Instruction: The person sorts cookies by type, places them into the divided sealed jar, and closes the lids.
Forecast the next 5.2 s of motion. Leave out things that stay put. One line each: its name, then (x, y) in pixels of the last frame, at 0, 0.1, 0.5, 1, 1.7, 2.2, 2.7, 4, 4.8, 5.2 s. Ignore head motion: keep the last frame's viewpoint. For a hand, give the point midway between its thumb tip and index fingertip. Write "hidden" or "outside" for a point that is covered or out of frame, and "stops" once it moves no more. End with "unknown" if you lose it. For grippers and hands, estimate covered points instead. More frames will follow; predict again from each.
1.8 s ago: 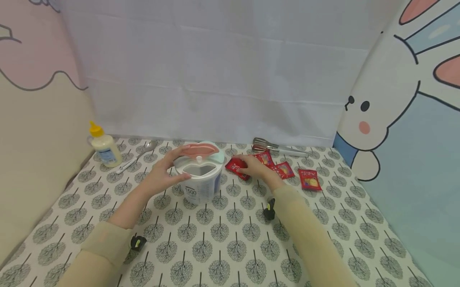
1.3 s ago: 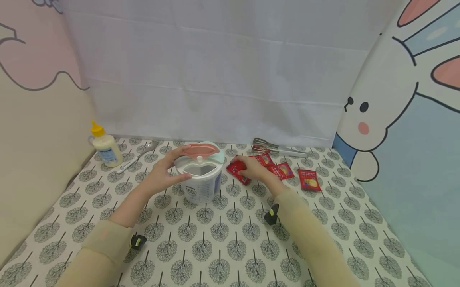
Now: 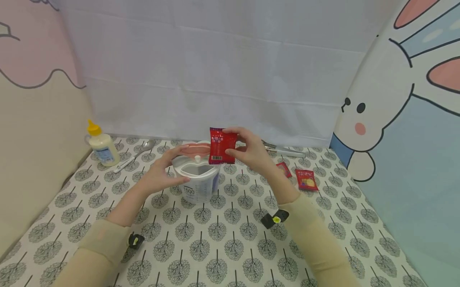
red cookie packet: (223, 146) (215, 147) (201, 154) (198, 168) (198, 188) stops
red cookie packet: (306, 180) (306, 180) (306, 180) (306, 180) (306, 180) (306, 180) (306, 180) (309, 175) (295, 154) (275, 147)
right hand: (223, 141) (216, 143) (200, 150) (199, 173) (230, 166) (289, 156) (311, 169) (304, 168) (291, 148) (272, 144)

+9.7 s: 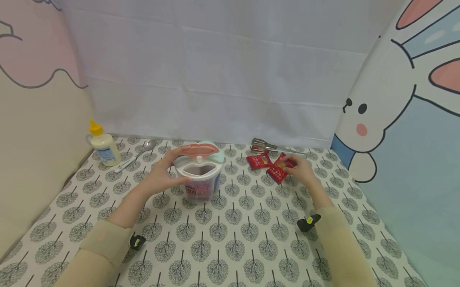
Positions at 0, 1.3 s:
red cookie packet: (280, 168) (254, 140)
right hand: (282, 164) (252, 140)

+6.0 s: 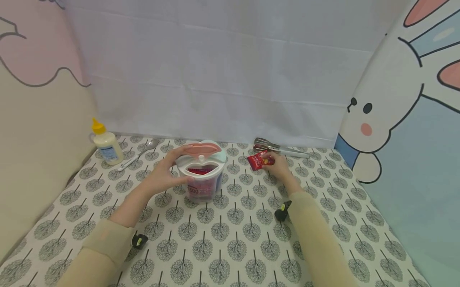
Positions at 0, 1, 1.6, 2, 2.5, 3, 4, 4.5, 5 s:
red cookie packet: (261, 160) (258, 155) (255, 146) (243, 142) (211, 150) (201, 158) (200, 169) stops
right hand: (262, 161) (259, 155) (257, 146) (246, 142) (216, 149) (205, 155) (202, 175) (200, 178) (213, 168)

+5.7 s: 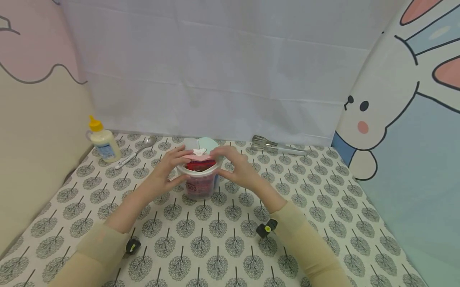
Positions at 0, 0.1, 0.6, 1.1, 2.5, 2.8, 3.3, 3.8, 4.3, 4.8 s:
right hand: (211, 164) (211, 164) (211, 167) (211, 169) (211, 171) (211, 170) (212, 166) (213, 170) (202, 172) (201, 176)

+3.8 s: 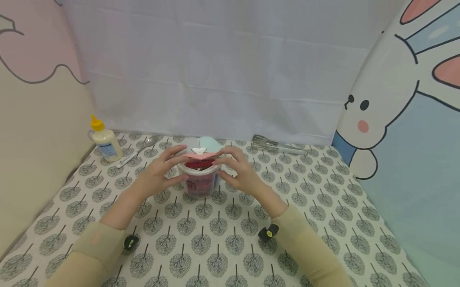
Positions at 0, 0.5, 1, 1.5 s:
right hand: (214, 168) (202, 171) (201, 175) (210, 170)

